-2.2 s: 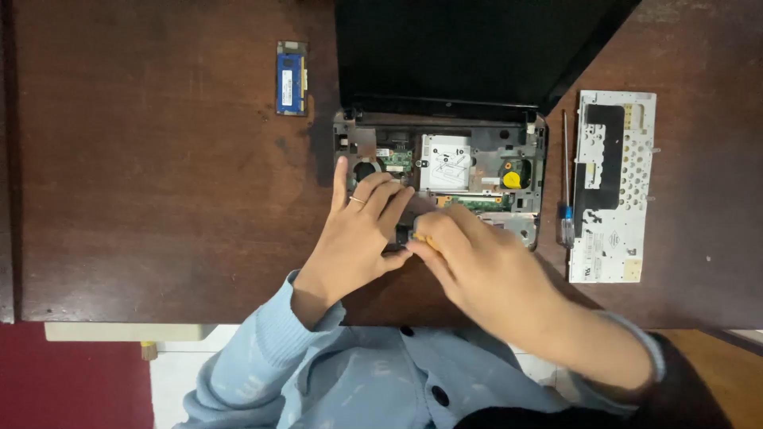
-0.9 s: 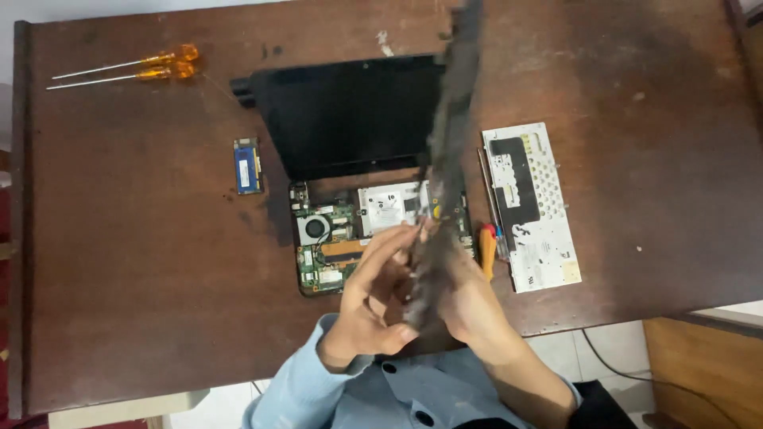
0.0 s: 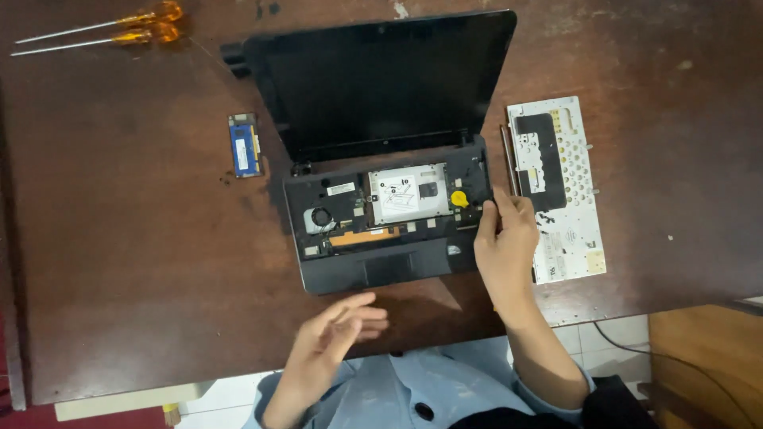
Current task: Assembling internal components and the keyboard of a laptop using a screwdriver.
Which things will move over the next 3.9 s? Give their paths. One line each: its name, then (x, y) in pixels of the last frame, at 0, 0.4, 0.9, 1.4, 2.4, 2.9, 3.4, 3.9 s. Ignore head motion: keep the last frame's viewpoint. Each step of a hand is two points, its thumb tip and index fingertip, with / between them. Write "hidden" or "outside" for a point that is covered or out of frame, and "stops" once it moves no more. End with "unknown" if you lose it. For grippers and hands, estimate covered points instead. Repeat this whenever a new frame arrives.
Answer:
left hand: (358, 314)/(372, 293) (444, 168)/(452, 143) (457, 155)/(454, 154) (454, 153)/(450, 155) (346, 227)/(288, 181) (371, 243)/(289, 180) (380, 249)/(300, 186) (445, 275)/(445, 248)
right hand: (491, 207)/(493, 186) (489, 223)/(503, 217) (497, 227)/(504, 237) (492, 229)/(499, 237) (438, 174)/(453, 130) (437, 175)/(459, 134) (544, 203)/(546, 190) (561, 256)/(559, 250)

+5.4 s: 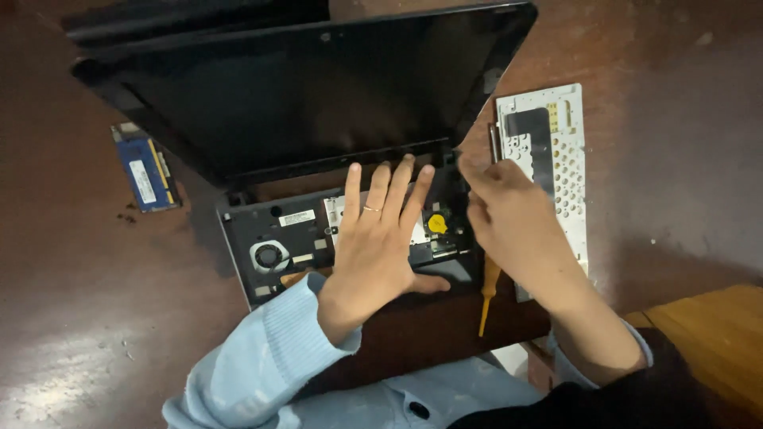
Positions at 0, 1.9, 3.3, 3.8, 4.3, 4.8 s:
yellow screwdriver with red cap: (490, 280) (653, 421) (640, 236) (610, 232) (613, 245) (632, 248)
small black screw: hidden (469, 357) (505, 217) (489, 227) (488, 243) (509, 248)
left hand: (450, 288)/(427, 168) (458, 344)/(464, 338) (461, 280)/(439, 161) (458, 292)/(443, 206) (450, 294)/(444, 232) (488, 274)/(476, 223)
right hand: (480, 200)/(458, 158) (637, 405)/outside (627, 246)/(731, 237) (606, 232)/(694, 225) (615, 246)/(709, 239) (634, 255)/(710, 237)

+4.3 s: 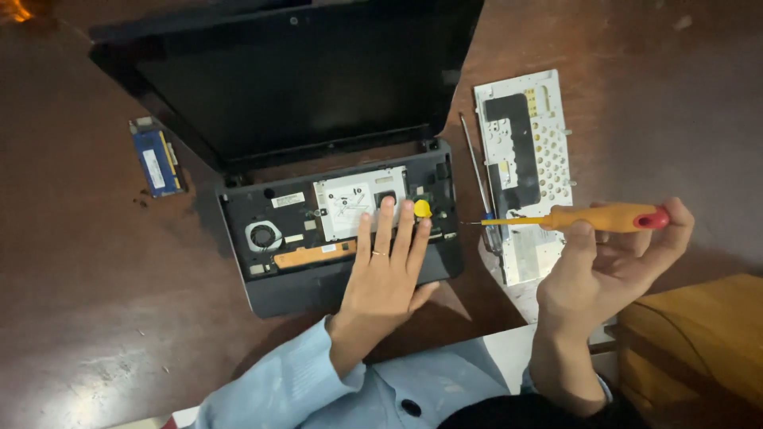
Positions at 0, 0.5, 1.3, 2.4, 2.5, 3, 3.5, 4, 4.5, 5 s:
yellow screwdriver with red cap: (581, 218) (605, 225) (534, 217) (440, 198) (453, 195) (441, 199) (444, 203) (439, 198) (446, 194) (407, 196)
small black screw: (465, 223) (490, 232) (436, 215) hidden hidden hidden hidden hidden hidden hidden
left hand: (440, 282)/(430, 220) (473, 260)/(459, 209) (439, 278)/(444, 157) (438, 278)/(418, 154) (445, 261)/(433, 168) (440, 221)/(464, 168) (443, 221)/(465, 175) (436, 203)/(464, 174) (428, 203)/(453, 186) (416, 210)/(427, 190)
right hand: (583, 220)/(667, 205) (608, 232)/(679, 209) (529, 216)/(599, 203) (416, 189)/(473, 199) (418, 177)/(491, 205) (451, 198)/(454, 201) (438, 210)/(450, 194) (438, 206)/(433, 184) (460, 216)/(430, 211) (527, 232)/(525, 217)

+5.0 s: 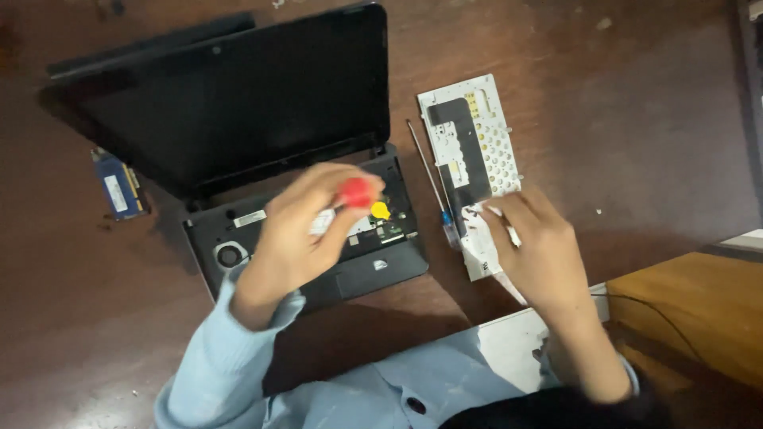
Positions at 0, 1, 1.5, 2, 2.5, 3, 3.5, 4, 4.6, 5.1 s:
yellow screwdriver with red cap: (353, 194) (309, 303) (303, 298) (302, 322) (362, 360) (455, 227) (434, 220) (420, 216) (431, 208) (408, 217)
small black screw: hidden (445, 301) (436, 296) (429, 293) (376, 246) (393, 207) (390, 205) hidden hidden hidden
left hand: (364, 207)/(371, 187) (308, 310)/(298, 285) (307, 307)/(297, 283) (314, 327)/(306, 301) (355, 348)/(388, 337) (412, 261)/(383, 209) (408, 256)/(379, 207) (425, 234)/(420, 183) (412, 216)/(423, 202) (421, 230)/(428, 189)
right hand: (479, 218)/(477, 204) (450, 307)/(457, 297) (440, 303)/(440, 296) (434, 299)/(438, 286) (437, 337)/(460, 261) (454, 246)/(486, 217) (427, 235)/(441, 209) (394, 218)/(455, 225) (411, 187)/(463, 217) (398, 189)/(446, 217)

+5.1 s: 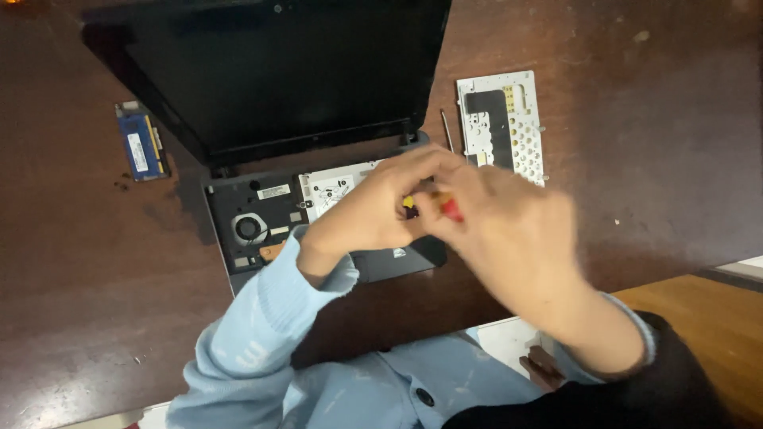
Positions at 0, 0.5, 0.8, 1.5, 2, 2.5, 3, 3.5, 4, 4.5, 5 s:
yellow screwdriver with red cap: (445, 204) (460, 199) (464, 210) (441, 182) (299, 222) (280, 276) (281, 291) (281, 303) (283, 306) (339, 368) (470, 260)
small black screw: hidden hidden hidden hidden hidden (453, 275) (422, 280) (422, 276) (420, 275) (390, 248) (400, 224)
left hand: (456, 219)/(470, 177) (451, 202)/(483, 185) (459, 215)/(467, 191) (442, 200)/(457, 183) (332, 231)/(331, 211) (294, 287)/(291, 256) (299, 305)/(300, 279) (305, 313)/(307, 288) (312, 317)/(310, 291) (362, 354)/(386, 335) (414, 284)/(393, 243)
right hand: (437, 174)/(483, 208) (465, 204)/(462, 195) (454, 170)/(495, 218) (443, 222)/(490, 177) (494, 220)/(491, 212) (464, 263)/(465, 263) (428, 286)/(434, 281) (428, 282)/(444, 273) (427, 282)/(442, 271) (432, 306)/(440, 252) (468, 284)/(496, 264)

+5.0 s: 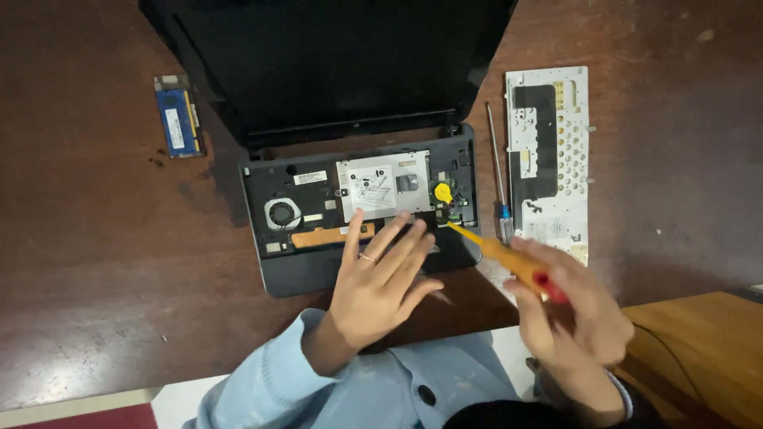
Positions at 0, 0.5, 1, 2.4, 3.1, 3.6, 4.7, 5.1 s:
yellow screwdriver with red cap: (515, 262) (472, 237) (464, 237) (474, 217) (463, 236) (412, 220) (286, 327) (244, 354)
small black screw: hidden hidden hidden hidden hidden hidden (446, 307) (416, 315)
left hand: (447, 282)/(429, 238) (426, 264)/(428, 248) (448, 278)/(426, 225) (446, 216)/(485, 214) (460, 234)/(480, 230) (419, 225)/(436, 217) (297, 347)/(304, 305) (265, 377)/(264, 339)
right hand: (510, 287)/(546, 269) (466, 251)/(484, 230) (450, 211)/(500, 250) (495, 257)/(474, 217) (471, 248)/(464, 228) (555, 223)/(565, 200) (447, 310)/(457, 297) (418, 320)/(425, 309)

